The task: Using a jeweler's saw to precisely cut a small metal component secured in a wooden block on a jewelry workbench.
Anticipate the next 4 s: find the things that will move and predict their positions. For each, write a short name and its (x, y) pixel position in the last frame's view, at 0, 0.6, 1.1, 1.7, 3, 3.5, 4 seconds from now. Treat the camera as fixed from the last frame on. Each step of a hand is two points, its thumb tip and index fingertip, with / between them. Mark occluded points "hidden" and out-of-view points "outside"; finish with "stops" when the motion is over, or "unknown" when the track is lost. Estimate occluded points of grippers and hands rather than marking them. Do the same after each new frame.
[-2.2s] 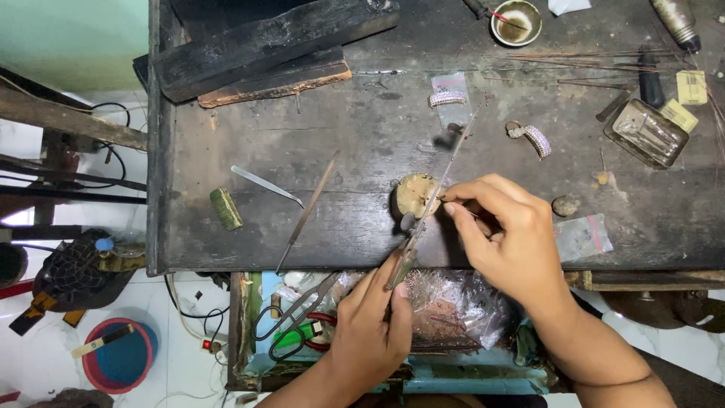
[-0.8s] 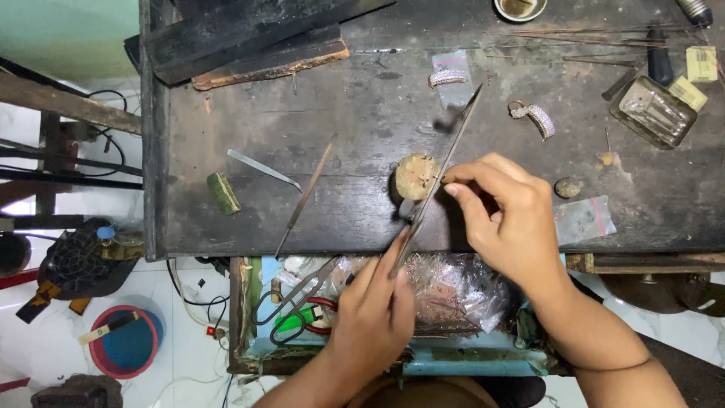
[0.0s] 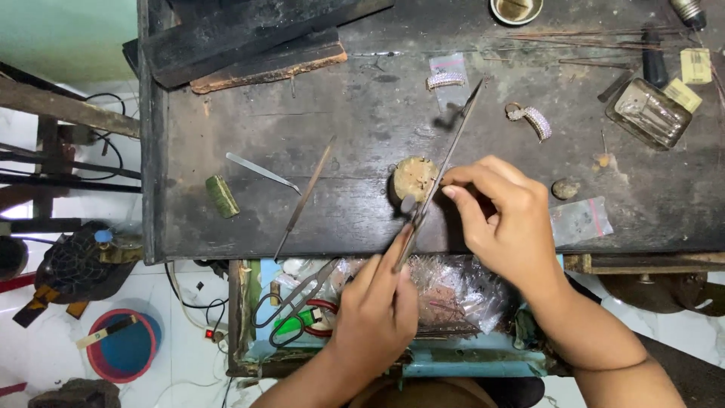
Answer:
jeweler's saw with green handle: (434, 190) (420, 218) (433, 190) (423, 215) (427, 197) (429, 199) (426, 204)
left hand: (405, 274)/(406, 235) (394, 308)/(395, 257) (404, 272)/(407, 230) (392, 298)/(397, 252) (396, 280)/(401, 237) (396, 278)/(403, 235) (391, 281)/(398, 239)

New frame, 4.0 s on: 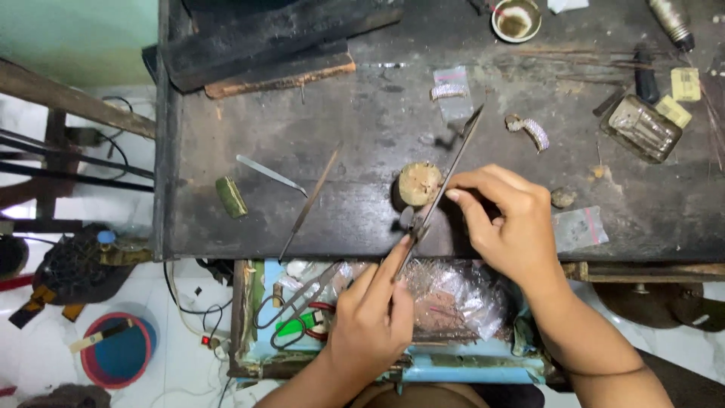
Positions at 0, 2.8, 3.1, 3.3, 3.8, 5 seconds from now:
jeweler's saw with green handle: (434, 204) (320, 204) stops
thin copper rod: (446, 189) hidden hidden hidden (422, 235) (413, 259)
right hand: (453, 188)/(449, 190) (414, 275)/(409, 267) (414, 273)/(410, 265) (412, 270)/(409, 266) (427, 243)/(428, 237) (427, 266)/(423, 260)

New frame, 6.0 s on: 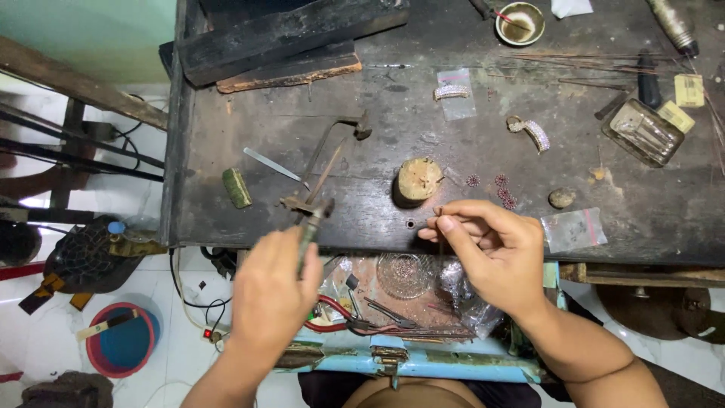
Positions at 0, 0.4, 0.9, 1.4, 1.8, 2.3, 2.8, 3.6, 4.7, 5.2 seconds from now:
jeweler's saw with green handle: (321, 193) (269, 166) stops
flat metal hand file: (324, 177) (324, 177) (328, 201) (401, 207) (425, 200) (443, 158) (444, 157) (429, 191) (339, 177) (337, 177)
thin copper rod: (439, 236) (441, 249) (456, 200) (450, 185) (449, 181) (446, 179) (447, 178) (447, 181) (464, 226) (453, 248)
left hand: (310, 247)/(302, 236) (255, 208)/(244, 189) (303, 258)/(302, 256) (378, 259)/(387, 227) (402, 250)/(409, 218) (420, 205)/(430, 178) (422, 203)/(432, 175) (409, 233)/(418, 203) (330, 200)/(329, 187) (424, 274)/(426, 251)
right hand: (440, 223)/(439, 217) (449, 227)/(445, 218) (456, 202)/(453, 200) (451, 181)/(447, 182) (450, 179)/(448, 180) (448, 176)/(445, 181) (449, 176)/(446, 183) (449, 178)/(447, 182) (460, 229)/(458, 224) (455, 217)/(457, 209)

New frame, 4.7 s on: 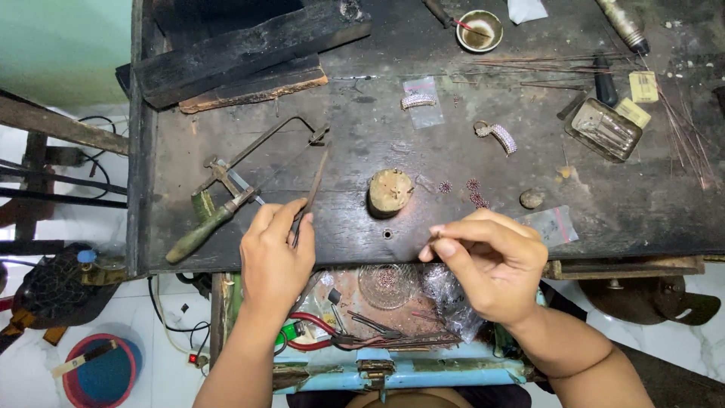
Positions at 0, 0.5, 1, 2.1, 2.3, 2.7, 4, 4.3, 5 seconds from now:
thin copper rod: (436, 238) (428, 260) (414, 245) (403, 229) (403, 229) (403, 233) (417, 226) stops
left hand: (305, 217)/(304, 204) (403, 287)/(403, 263) (408, 291)/(415, 281) (398, 273)/(395, 262) (398, 271)/(397, 260) (400, 277)/(398, 266) (206, 357)/(224, 251) (253, 301)/(249, 230) (305, 283)/(289, 246)
right hand: (432, 241)/(430, 236) (428, 228)/(429, 221) (423, 225)/(417, 214) (406, 219)/(400, 201) (408, 219)/(401, 200) (404, 222)/(399, 204) (431, 203)/(429, 182) (430, 201)/(427, 180) (424, 206)/(419, 184)

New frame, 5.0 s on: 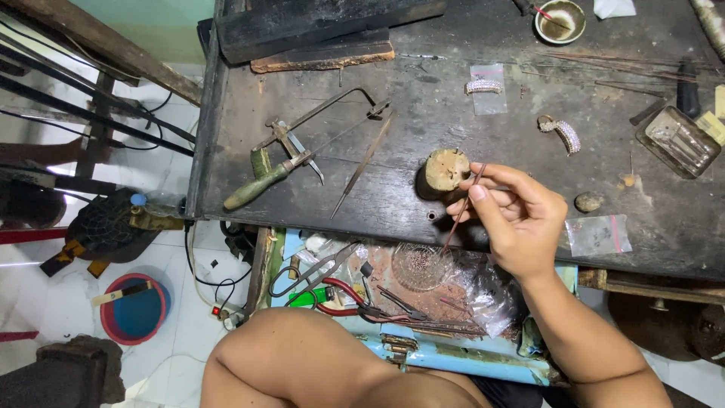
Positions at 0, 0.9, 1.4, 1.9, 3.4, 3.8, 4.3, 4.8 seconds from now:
flat metal hand file: (364, 162) (364, 162) (364, 162) (364, 162) (383, 187) (442, 202) (454, 190) (461, 168)
thin copper rod: (463, 207) (452, 217) (451, 220) (451, 221) (483, 186) stops
left hand: (361, 239)/(349, 202) (432, 261)/(434, 251) (436, 260)/(435, 259) (437, 259)/(434, 260) (364, 233)/(371, 205) (414, 254)/(423, 224) (425, 237)/(435, 209) (429, 219)/(445, 193)
right hand: (477, 189)/(476, 166) (461, 204)/(459, 183) (462, 207)/(458, 186) (462, 207)/(456, 187) (482, 181)/(475, 180) stops

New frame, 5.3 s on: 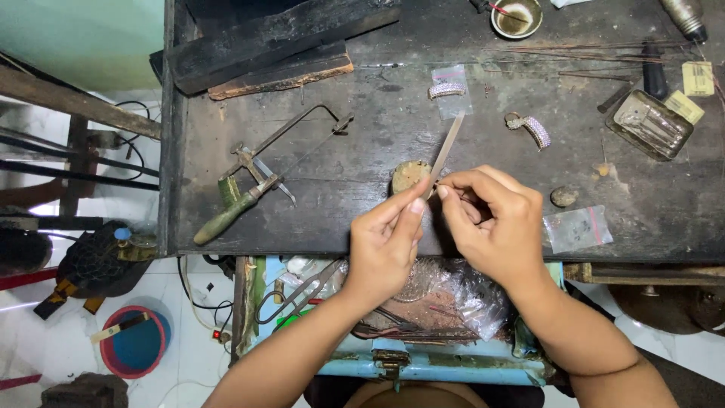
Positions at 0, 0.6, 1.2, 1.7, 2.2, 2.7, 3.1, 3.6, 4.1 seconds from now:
flat metal hand file: (442, 158) (347, 179) (348, 177) (348, 179) (347, 202) (353, 231) (418, 216) (429, 192) (425, 202)
thin copper rod: (451, 192) (462, 224) (450, 204) (449, 201) (456, 195) stops
left hand: (418, 206)/(429, 179) (336, 208)/(339, 199) (339, 209)/(340, 194) (343, 211)/(339, 196) (335, 251)/(337, 235) (346, 278)/(347, 241) (397, 261)/(406, 226) (413, 236)/(420, 203) (404, 244)/(417, 213)
right hand: (448, 184)/(442, 191) (455, 218)/(447, 225) (453, 209)/(451, 206) (455, 201)/(449, 201) (448, 194)/(446, 192) (447, 190)/(444, 192) stops

